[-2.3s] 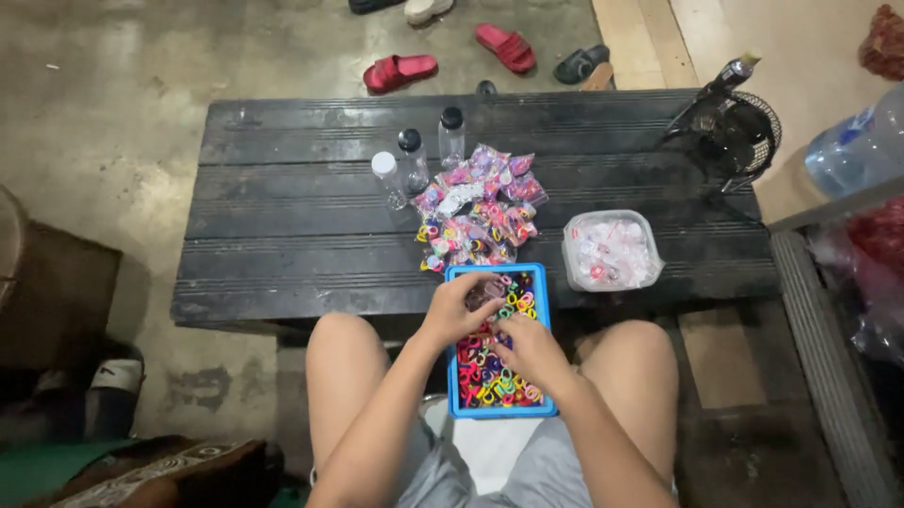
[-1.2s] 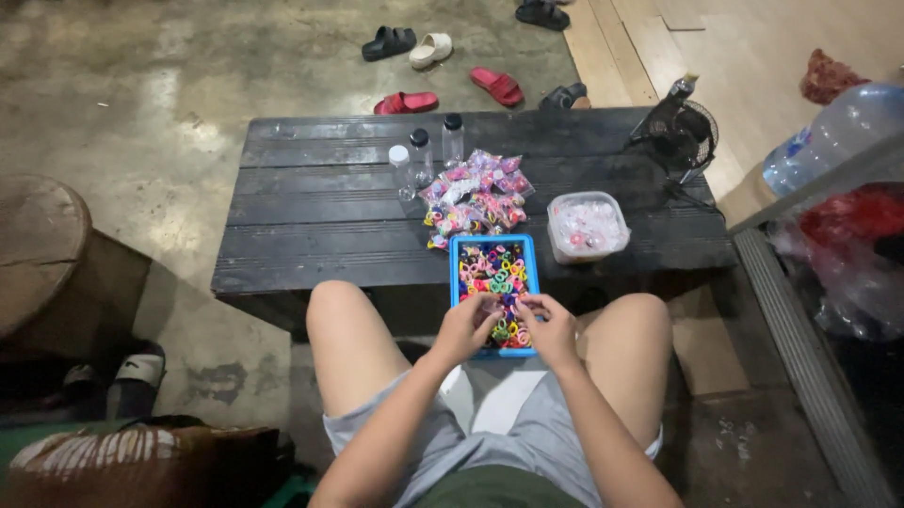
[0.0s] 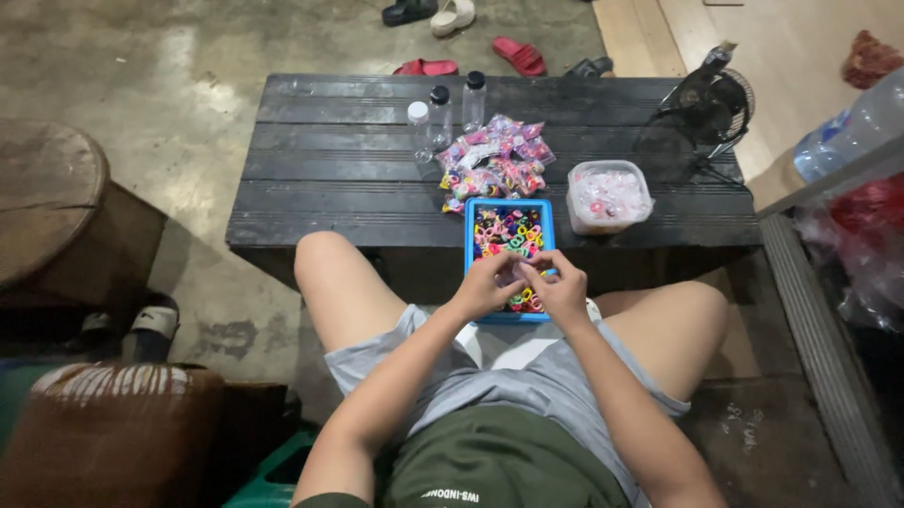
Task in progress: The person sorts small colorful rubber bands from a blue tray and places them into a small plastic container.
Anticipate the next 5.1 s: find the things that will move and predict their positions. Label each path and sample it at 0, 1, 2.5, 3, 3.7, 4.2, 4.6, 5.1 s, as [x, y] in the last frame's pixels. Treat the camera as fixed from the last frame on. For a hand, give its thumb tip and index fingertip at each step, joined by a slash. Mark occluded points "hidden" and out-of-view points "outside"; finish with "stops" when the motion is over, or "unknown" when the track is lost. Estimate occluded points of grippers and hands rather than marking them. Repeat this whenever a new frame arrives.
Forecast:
small clear plastic bag: [516, 271] [509, 272] [509, 277] [510, 277] [502, 275] [492, 266] stops
left hand: [528, 285]/[527, 261] [513, 280]/[511, 263] [525, 292]/[523, 258] [523, 293]/[522, 260] [519, 283]/[517, 258] [509, 266]/[505, 244] stops
right hand: [523, 265]/[532, 260] [524, 268]/[524, 274] [512, 278]/[510, 279] [513, 277]/[512, 285] [510, 280]/[506, 275] [513, 296]/[515, 281] [514, 299]/[515, 295] [516, 301]/[516, 293]

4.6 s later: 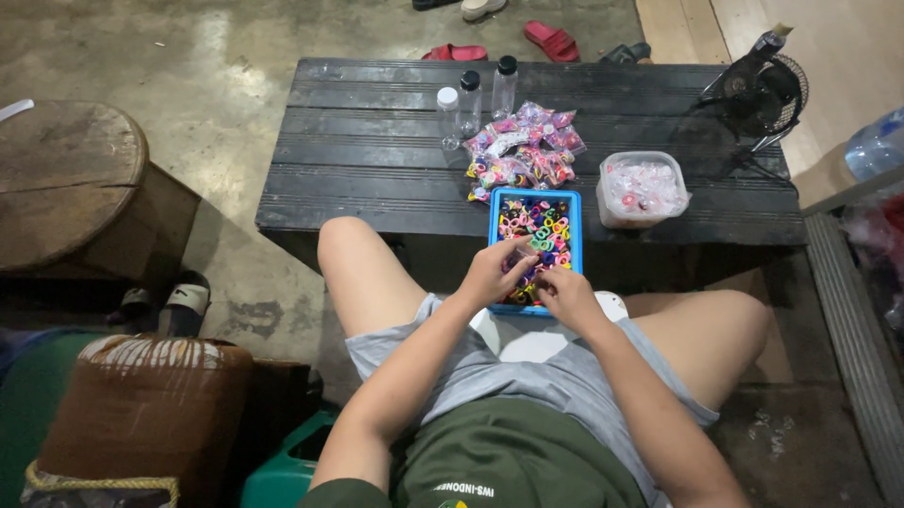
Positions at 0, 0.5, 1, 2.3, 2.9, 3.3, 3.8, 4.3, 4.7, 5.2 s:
small clear plastic bag: [517, 258] [520, 258] [525, 259] [532, 267] [537, 259] [538, 248] [534, 246] [523, 256] [524, 250] [528, 249]
left hand: [537, 261]/[536, 238] [538, 261]/[535, 239] [538, 265]/[536, 240] [544, 276]/[544, 250] [544, 264]/[542, 240] [549, 251]/[545, 229] [550, 248]/[545, 227] [535, 258]/[531, 237] stops
right hand: [538, 291]/[539, 287] [540, 293]/[540, 286] [544, 280]/[540, 274] [542, 262]/[549, 258] [550, 254]/[551, 248] [561, 253]/[560, 247] [549, 267]/[545, 258] [541, 266]/[546, 263] [541, 258]/[544, 253] [544, 236]/[547, 232]

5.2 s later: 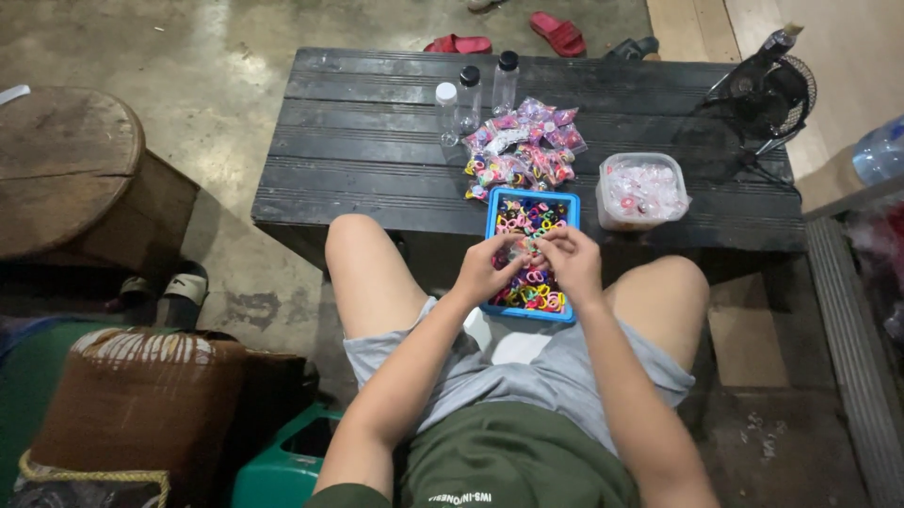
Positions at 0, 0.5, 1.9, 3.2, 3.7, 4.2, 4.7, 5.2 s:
left hand: [527, 260]/[524, 236] [531, 269]/[529, 245] [491, 250]/[499, 236] [514, 271]/[522, 230] [530, 270]/[528, 242] [526, 262]/[520, 237] stops
right hand: [538, 240]/[542, 236] [528, 251]/[535, 247] [550, 241]/[551, 246] [527, 250]/[532, 252] [523, 255]/[525, 258] [525, 268]/[523, 266] [520, 282]/[521, 276] [526, 270]/[524, 263]

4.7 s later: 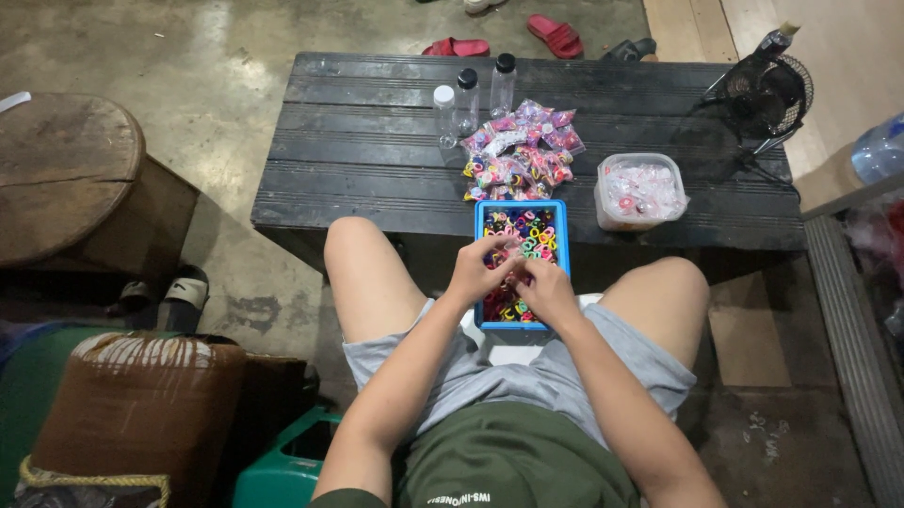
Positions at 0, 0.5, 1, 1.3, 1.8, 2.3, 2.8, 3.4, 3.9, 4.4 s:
right hand: [519, 283]/[520, 277] [525, 271]/[522, 264] [526, 271]/[527, 263] [536, 253]/[542, 250] [527, 258]/[533, 249] [523, 259]/[523, 261] [510, 263]/[514, 262] [513, 262]/[515, 266] [529, 251]/[532, 248] [513, 288]/[515, 280]

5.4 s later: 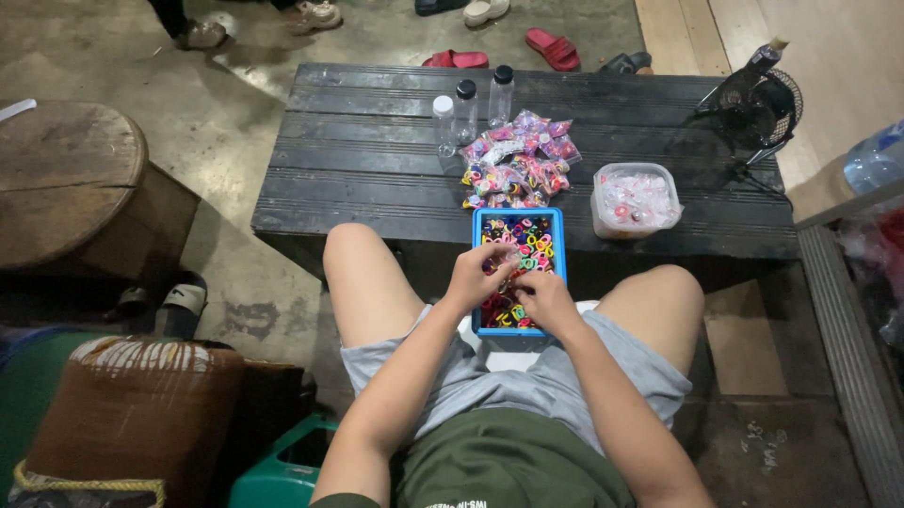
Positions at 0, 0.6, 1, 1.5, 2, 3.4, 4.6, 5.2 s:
right hand: [516, 295]/[513, 289] [519, 293]/[513, 292] [528, 281]/[520, 280] [526, 282]/[523, 276] [541, 258]/[550, 251] [522, 262]/[521, 255] [518, 294]/[521, 290] [514, 302]/[518, 294]

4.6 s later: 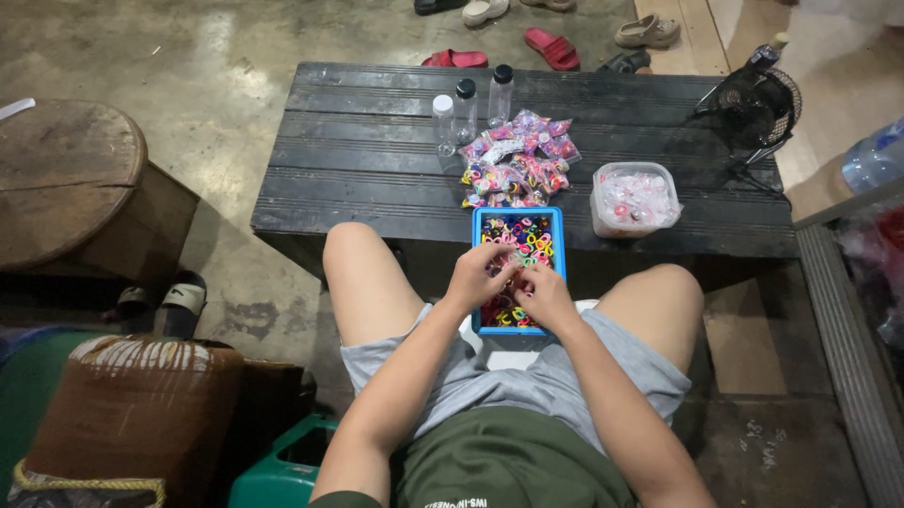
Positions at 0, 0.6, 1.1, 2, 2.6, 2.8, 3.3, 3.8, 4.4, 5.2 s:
right hand: [518, 292]/[521, 289] [514, 301]/[518, 293] [515, 295]/[516, 289] [526, 274]/[519, 268] [526, 259]/[536, 252] [526, 260]/[529, 254] [520, 262]/[519, 265] [528, 258]/[529, 256] [517, 294]/[522, 286] [522, 287]/[519, 276]

